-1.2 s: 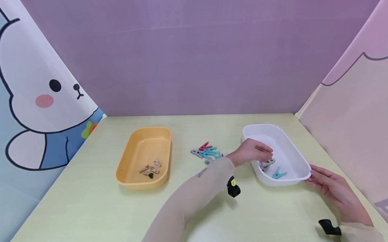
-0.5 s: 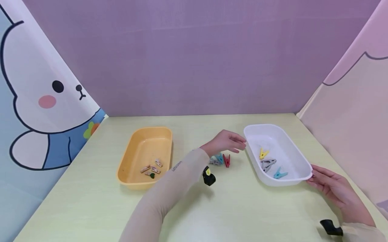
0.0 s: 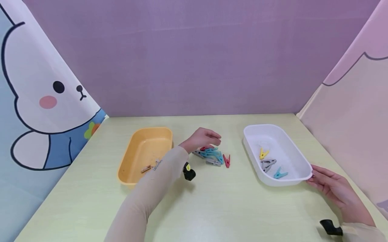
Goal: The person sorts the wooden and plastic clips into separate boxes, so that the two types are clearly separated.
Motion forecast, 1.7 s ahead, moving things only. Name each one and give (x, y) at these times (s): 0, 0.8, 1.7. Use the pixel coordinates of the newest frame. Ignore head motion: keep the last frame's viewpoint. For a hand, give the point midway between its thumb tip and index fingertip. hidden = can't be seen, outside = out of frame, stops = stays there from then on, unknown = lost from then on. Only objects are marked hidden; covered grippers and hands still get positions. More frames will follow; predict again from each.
left hand: (220, 140) (201, 144) unknown

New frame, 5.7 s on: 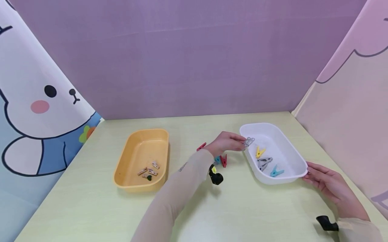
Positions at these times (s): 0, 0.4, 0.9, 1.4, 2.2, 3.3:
gray plastic clip: (249, 142) (260, 141) (273, 144) (280, 157) (274, 170) (274, 170)
left hand: (246, 144) (256, 144) (269, 147) (275, 156) (273, 158) (249, 147)

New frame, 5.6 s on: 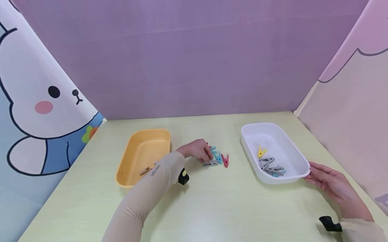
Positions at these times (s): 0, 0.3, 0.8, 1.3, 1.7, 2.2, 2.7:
gray plastic clip: (210, 163) (211, 161) (216, 154) (221, 145) (224, 141) (229, 137) hidden
left hand: (209, 162) (210, 158) (213, 152) (218, 144) (220, 139) (224, 136) unknown

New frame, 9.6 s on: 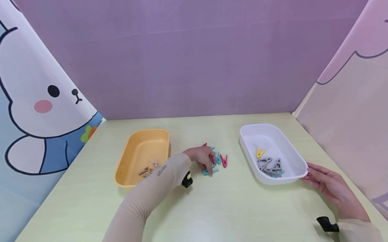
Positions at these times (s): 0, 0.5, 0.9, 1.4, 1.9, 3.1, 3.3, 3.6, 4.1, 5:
blue plastic clip: (210, 171) (211, 171) (215, 165) (222, 150) (226, 142) (242, 140) (245, 139) (251, 138) (261, 140) (270, 148)
left hand: (213, 170) (214, 169) (218, 163) (223, 149) (226, 140) (239, 137) (242, 137) (248, 137) (259, 137) (270, 147)

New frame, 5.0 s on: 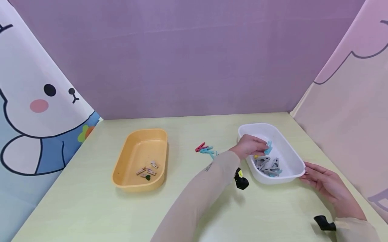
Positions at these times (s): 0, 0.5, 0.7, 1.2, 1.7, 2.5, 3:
blue plastic clip: (268, 148) (269, 161) stops
left hand: (268, 147) (267, 149) (267, 148) (260, 144) (238, 139) (206, 137) (205, 143)

